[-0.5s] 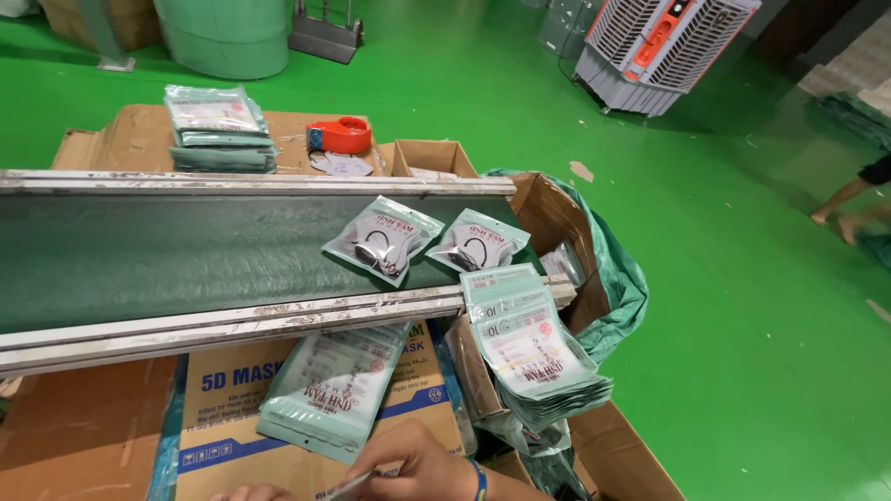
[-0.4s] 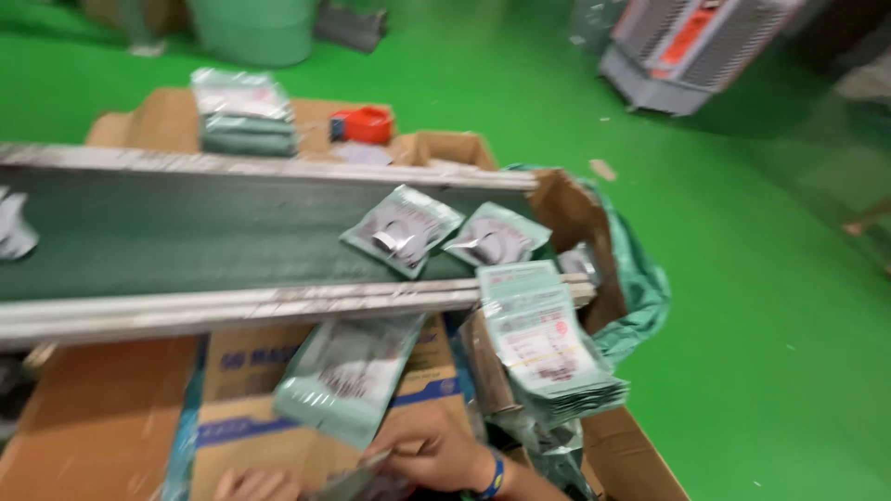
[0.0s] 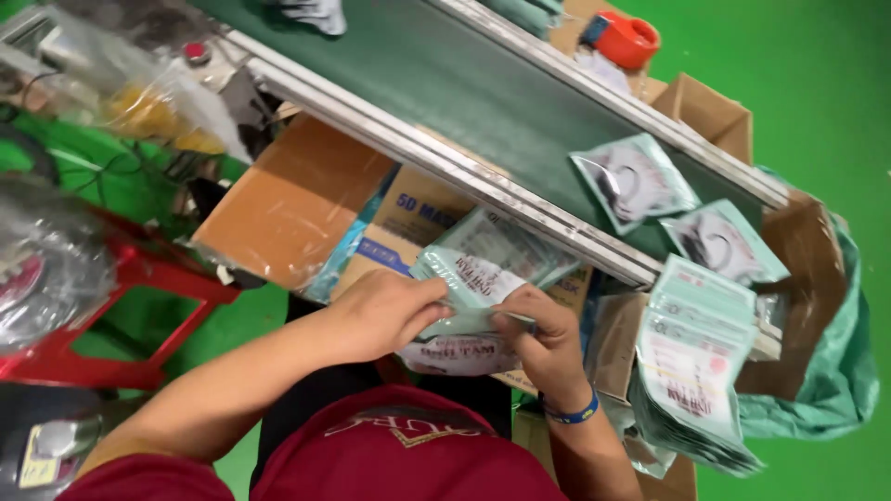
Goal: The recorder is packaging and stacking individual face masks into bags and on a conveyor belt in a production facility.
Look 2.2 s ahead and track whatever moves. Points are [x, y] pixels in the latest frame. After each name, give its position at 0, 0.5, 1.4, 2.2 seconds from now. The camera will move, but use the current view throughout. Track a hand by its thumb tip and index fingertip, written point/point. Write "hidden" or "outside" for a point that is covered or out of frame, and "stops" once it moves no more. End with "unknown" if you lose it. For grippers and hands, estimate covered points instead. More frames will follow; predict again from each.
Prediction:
mint-green mask pouch: [462, 338] [586, 204] [607, 183] [607, 183]
bunch of grey masks with black ear loops: [312, 14] [312, 14] [463, 70] [421, 251]
left hand: [442, 316]/[434, 304] [434, 229]/[431, 191] [454, 64]/[447, 55] [408, 279]/[414, 188]
right hand: [499, 324]/[494, 319] [602, 238]/[626, 220] [514, 245]/[527, 220] [433, 286]/[450, 230]

